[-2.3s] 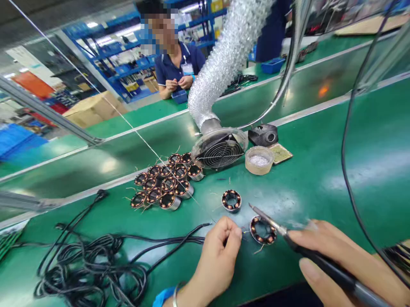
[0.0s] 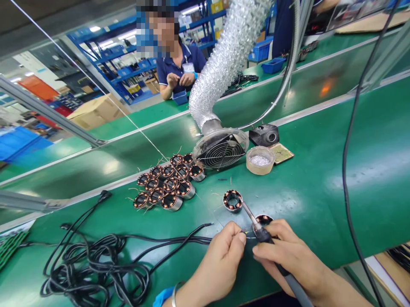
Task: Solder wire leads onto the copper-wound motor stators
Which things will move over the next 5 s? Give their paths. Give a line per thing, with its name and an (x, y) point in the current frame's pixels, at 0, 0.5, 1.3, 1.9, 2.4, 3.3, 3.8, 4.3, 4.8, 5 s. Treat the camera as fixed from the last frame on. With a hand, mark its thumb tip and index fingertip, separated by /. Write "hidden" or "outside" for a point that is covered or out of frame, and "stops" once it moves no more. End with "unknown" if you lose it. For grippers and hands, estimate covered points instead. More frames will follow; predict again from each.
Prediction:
soldering iron: (277, 258) (279, 238) (327, 260) (321, 274) (322, 278) (308, 203) (273, 235) (274, 233) (268, 230) (264, 232)
black power cable: (195, 240) (192, 239) (194, 239) (195, 239) (195, 239) (194, 240) (193, 238) (190, 236) (188, 237) (186, 237)
left hand: (245, 230)/(239, 249) (239, 224)/(234, 240) (240, 227)/(235, 244) (240, 227)/(237, 243) (240, 227)/(239, 244) (240, 227)/(236, 245) (240, 227)/(237, 239) (240, 224)/(236, 232) (243, 228)/(245, 234) (240, 228)/(243, 236)
right hand: (265, 251)/(253, 256) (255, 232)/(252, 219) (303, 247)/(287, 243) (300, 261)/(282, 254) (315, 271)/(296, 263) (283, 186)/(277, 172) (257, 229)/(249, 224) (259, 229)/(250, 223) (253, 226)/(242, 218) (250, 224)/(237, 218)

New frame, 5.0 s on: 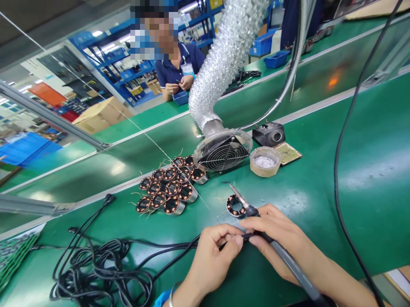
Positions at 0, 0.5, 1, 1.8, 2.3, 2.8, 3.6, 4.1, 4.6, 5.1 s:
soldering iron: (272, 242) (271, 240) (281, 241) (280, 212) (279, 217) (279, 217) hidden hidden (279, 208) (273, 211)
copper-wound motor stator: (261, 236) (261, 238) (269, 245) (271, 258) stops
copper-wound motor stator: (236, 206) (236, 206) (236, 206) (260, 215) (259, 216) (259, 216) hidden hidden (260, 218) (255, 220)
black power cable: (189, 246) (190, 246) (227, 284) (252, 282) (252, 282) (252, 282) (252, 282) (252, 282) hidden hidden
black power cable: (176, 258) (176, 258) (176, 258) (176, 258) (165, 243) (172, 245) (189, 246) (118, 293) (110, 267) (161, 252)
left hand: (245, 236)/(249, 245) (245, 244)/(253, 251) (215, 240)/(226, 236) (237, 212)/(237, 216) (249, 221)/(239, 230) (243, 217)/(240, 232) (262, 228)/(267, 245) (130, 233)/(131, 242) (189, 222)/(182, 228) (236, 204)/(238, 217)
right hand: (256, 233)/(242, 227) (257, 234)/(244, 221) (266, 253)/(258, 234) (267, 225)/(256, 202) (265, 224)/(255, 202) (264, 225)/(254, 202) unknown

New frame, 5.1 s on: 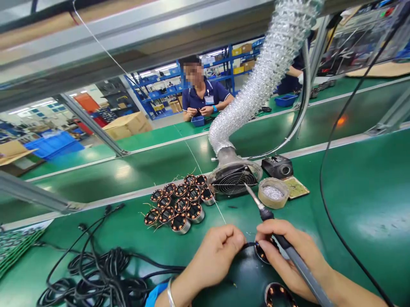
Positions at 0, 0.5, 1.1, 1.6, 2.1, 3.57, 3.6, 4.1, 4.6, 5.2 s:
soldering iron: (283, 243) (277, 242) (276, 243) (274, 247) (271, 249) (270, 243) (269, 243) (298, 255) (301, 253) (295, 274)
copper-wound motor stator: (265, 250) (267, 242) (266, 246) (263, 246) (261, 246) (258, 244) stops
black power cable: (170, 268) (170, 262) (181, 263) (182, 264) (180, 263) (170, 259) stops
left hand: (246, 230)/(246, 245) (244, 234)/(246, 254) (246, 242)/(244, 256) (240, 236)/(241, 252) (242, 233)/(241, 251) (245, 235)/(238, 242) (244, 235)/(237, 242) (238, 235)/(238, 243) stops
right hand: (266, 240)/(259, 232) (260, 239)/(254, 230) (257, 242)/(253, 226) (255, 250)/(251, 230) (253, 246)/(251, 229) (254, 231)/(245, 234) (253, 231)/(245, 235) (279, 245)/(262, 226) (281, 247)/(271, 242) (280, 263)/(264, 254)

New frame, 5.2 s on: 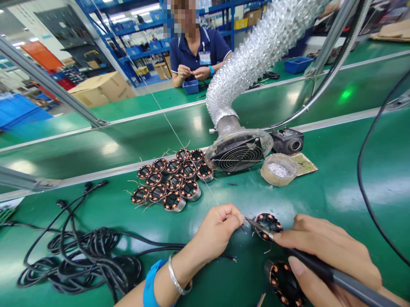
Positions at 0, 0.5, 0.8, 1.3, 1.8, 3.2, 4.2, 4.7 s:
soldering iron: (320, 269) (318, 276) (317, 277) (319, 276) (319, 268) (288, 239) (350, 260) (345, 267)
black power cable: (163, 245) (164, 244) (164, 244) (165, 244) (165, 244) (171, 249) (180, 250) (181, 249)
left hand: (240, 219)/(239, 227) (241, 219)/(239, 226) (243, 219)/(239, 226) (243, 218)/(240, 226) (243, 218)/(240, 226) (250, 224)/(240, 232) (248, 223)/(242, 235) (246, 223)/(242, 238)
right hand: (296, 253)/(279, 244) (301, 260)/(282, 252) (297, 262)/(279, 257) (300, 260)/(282, 253) (304, 252)/(287, 244) (261, 231)/(255, 216) (317, 248)/(303, 240) (311, 256)/(297, 251)

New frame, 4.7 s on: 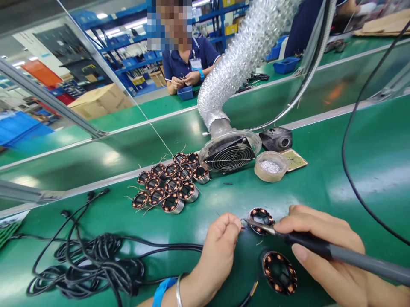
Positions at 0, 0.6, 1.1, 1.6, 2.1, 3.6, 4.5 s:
soldering iron: (322, 248) (324, 260) (312, 237) (286, 242) (281, 244) (280, 232) (323, 248)
left hand: (240, 219)/(237, 233) (240, 219)/(238, 234) (243, 219)/(238, 234) (242, 222)/(241, 238) (243, 227)/(244, 242) (242, 217)/(238, 230) (241, 220)/(238, 236)
right hand: (295, 242)/(281, 238) (303, 254)/(286, 247) (288, 225)/(279, 207) (263, 227)/(252, 232) (256, 226)/(247, 225) (256, 221)/(249, 212) (300, 240)/(287, 237)

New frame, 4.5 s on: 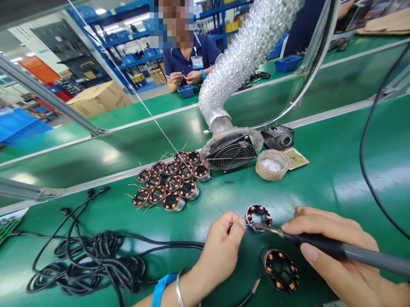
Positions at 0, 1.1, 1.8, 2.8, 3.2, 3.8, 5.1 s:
soldering iron: (327, 246) (324, 266) (306, 216) (280, 231) (277, 227) (274, 223) hidden
black power cable: (181, 244) (182, 243) (181, 244) (174, 242) (173, 241) (169, 244) (110, 266)
left hand: (242, 217)/(239, 234) (243, 219)/(240, 237) (244, 219)/(241, 238) (245, 215)/(239, 223) (246, 213)/(243, 219) (238, 212)/(238, 226) (82, 284)/(112, 248)
right hand: (302, 238)/(289, 234) (311, 258)/(294, 254) (283, 195)/(275, 191) (260, 221)/(252, 221) (256, 217)/(249, 215) (253, 213)/(244, 202) unknown

